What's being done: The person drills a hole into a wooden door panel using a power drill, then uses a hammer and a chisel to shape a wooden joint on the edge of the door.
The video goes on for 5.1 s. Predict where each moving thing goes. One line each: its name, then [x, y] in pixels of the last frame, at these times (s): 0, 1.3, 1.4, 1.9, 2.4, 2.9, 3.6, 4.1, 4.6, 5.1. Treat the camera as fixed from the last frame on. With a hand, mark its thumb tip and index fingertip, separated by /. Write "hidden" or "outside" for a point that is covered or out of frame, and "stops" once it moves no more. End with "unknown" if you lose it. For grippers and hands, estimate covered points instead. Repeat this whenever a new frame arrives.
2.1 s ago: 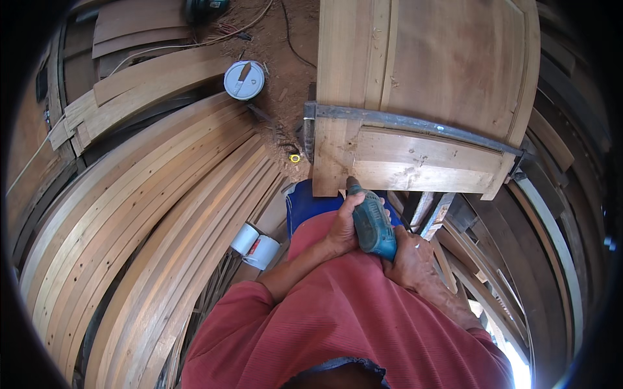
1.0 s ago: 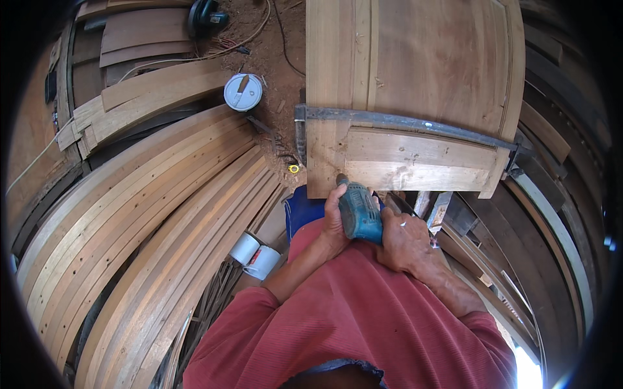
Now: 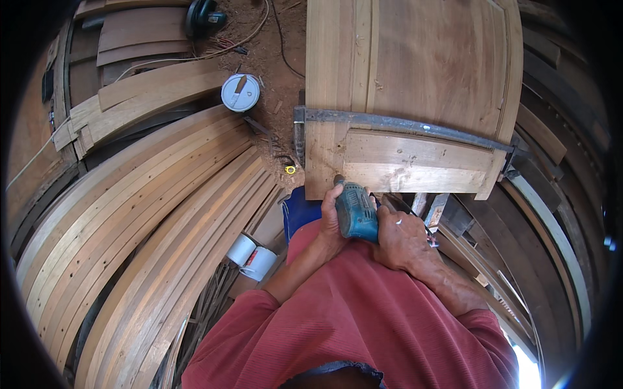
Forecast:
teal corded power drill: [356, 211] [347, 239] [319, 246] [190, 301] [181, 321] [199, 209] [202, 125] [197, 155] [233, 104] [218, 58]
left hand: [337, 184]/[364, 190] [328, 211]/[357, 209] [296, 221]/[330, 210] [161, 303]/[157, 270] [158, 341]/[137, 308] [174, 205]/[162, 151] [184, 105]/[191, 70] [175, 137]/[178, 90] [226, 74]/[234, 39] [224, 43]/[255, 5]
right hand: [381, 238]/[387, 221] [366, 280]/[377, 247] [354, 287]/[360, 243] [296, 258]/[283, 239] [351, 150]/[350, 124] [384, 134]/[401, 106] [384, 135]/[404, 109] [382, 133]/[401, 104] [381, 132]/[403, 109] [377, 83]/[391, 84]

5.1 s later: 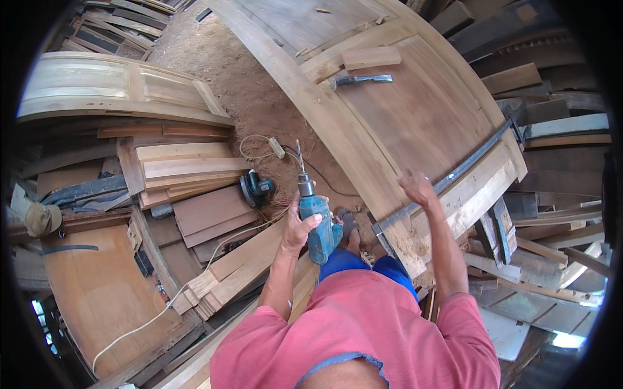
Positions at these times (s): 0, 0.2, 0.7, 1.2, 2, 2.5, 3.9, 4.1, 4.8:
teal corded power drill: [317, 226] [327, 227] [351, 252] [335, 259] [195, 173] [164, 189] [204, 173] [197, 175] [221, 98]
left hand: [319, 217]/[313, 185] [331, 219]/[326, 193] [358, 247]/[352, 220] [340, 245]/[331, 208] [186, 171]/[197, 157] [158, 193]/[166, 179] [202, 192]/[206, 195] [200, 190]/[203, 196] [238, 103]/[249, 106]
right hand: [401, 180]/[409, 171] [339, 180]/[342, 172] [383, 152]/[376, 147] [363, 236]/[354, 213] [278, 188]/[278, 187] [276, 172]/[282, 171] [218, 114]/[217, 116] [205, 138]/[206, 141] [192, 153]/[192, 150]

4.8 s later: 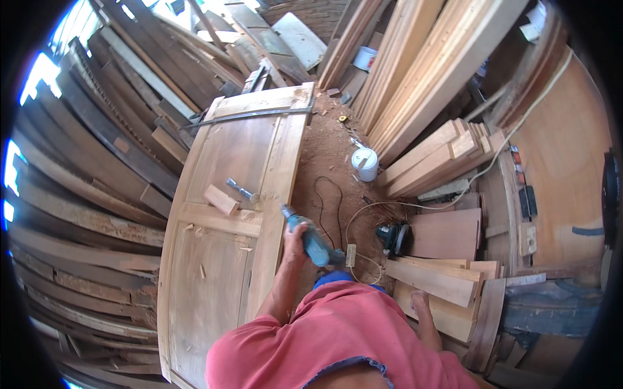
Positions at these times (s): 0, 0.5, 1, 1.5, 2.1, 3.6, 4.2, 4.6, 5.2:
teal corded power drill: [312, 242] [225, 281] [229, 287] [224, 287] [224, 287] [224, 287] [224, 287] [224, 287] [229, 292]
cream power strip with cable: [350, 256] [350, 256] [350, 256] [350, 256] [349, 254] [356, 265] [354, 262] [328, 259] hidden
left hand: [306, 225]/[303, 220] [207, 280]/[213, 277] [217, 292]/[226, 299] [283, 294]/[279, 289] [338, 290]/[335, 287] [348, 282]/[346, 270] [362, 265]/[362, 265] [347, 277]/[338, 267] [213, 299]/[229, 304]
right hand: [412, 294]/[410, 297] [379, 262]/[379, 265] [356, 259]/[358, 261] [374, 272]/[377, 272] [348, 260]/[359, 256] [353, 276]/[353, 279] [355, 279]/[356, 279] [369, 253]/[370, 257] [297, 254]/[301, 253]

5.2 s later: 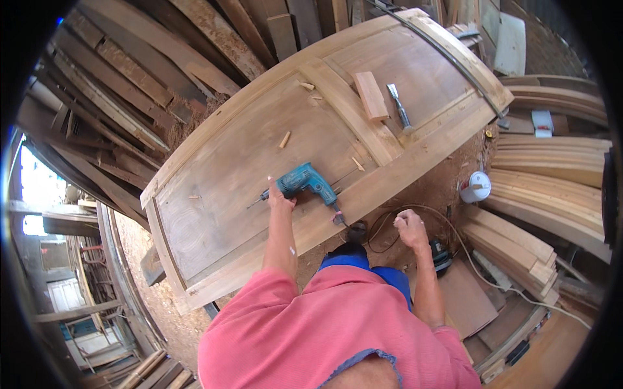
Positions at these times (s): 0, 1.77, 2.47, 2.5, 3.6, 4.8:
teal corded power drill: [294, 182] [384, 178] [378, 178] [376, 184] [416, 225] [361, 233]
left hand: [271, 175]/[278, 188] [393, 176]/[391, 154] [386, 176]/[389, 153] [381, 180]/[385, 156] [403, 195]/[407, 164] [367, 228]/[382, 205]
right hand: [400, 219]/[401, 218] [381, 252]/[384, 245] [434, 246]/[434, 241] [452, 243]/[451, 239] [358, 243]/[362, 237] [448, 234]/[452, 232]

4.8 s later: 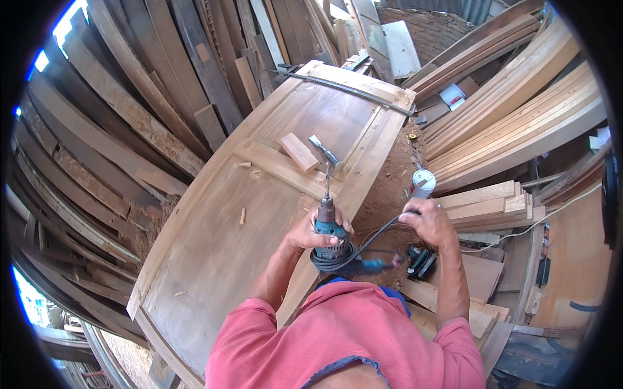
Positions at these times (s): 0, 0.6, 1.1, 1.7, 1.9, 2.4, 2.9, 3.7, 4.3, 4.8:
teal corded power drill: [332, 245] [312, 218] [334, 252] [333, 238] [335, 237] [345, 225] [411, 180] [435, 158] [421, 121] [443, 89]
left hand: [336, 243]/[339, 223] [314, 206]/[302, 196] [304, 230]/[312, 222] [310, 212]/[318, 208] [314, 211]/[324, 208] [332, 195]/[347, 192] [392, 151]/[402, 150] [432, 139]/[426, 138] [419, 110]/[415, 112] [375, 108]/[366, 106]
right hand: [403, 218]/[406, 215] [368, 256]/[369, 252] [347, 263]/[344, 261] [405, 232]/[391, 223] [410, 223]/[391, 217] [416, 189]/[390, 190] [440, 143]/[441, 150] [458, 148]/[461, 141] [422, 118]/[418, 118] [442, 88]/[441, 90]

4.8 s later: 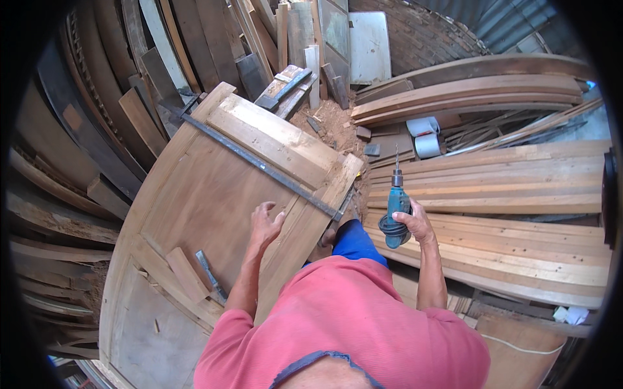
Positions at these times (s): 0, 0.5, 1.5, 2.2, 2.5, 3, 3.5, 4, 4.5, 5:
teal corded power drill: [396, 217] [392, 159] [349, 131] [343, 133] stops
left hand: [282, 215]/[271, 204] [332, 179]/[312, 156] [299, 140]/[278, 127] [304, 143]/[282, 128] [305, 144]/[281, 133] [325, 173]/[308, 145] [335, 174]/[320, 147] [331, 170]/[318, 144] [303, 162]/[298, 144] [281, 173]/[280, 158]
right hand: [396, 215]/[396, 200] [387, 155]/[388, 155] [345, 120]/[351, 126] [343, 156]/[346, 159] [344, 169]/[343, 173] [364, 164]/[363, 169] [363, 162]/[358, 170] [367, 168]/[362, 174] [357, 305]/[354, 306] [345, 311]/[343, 311]

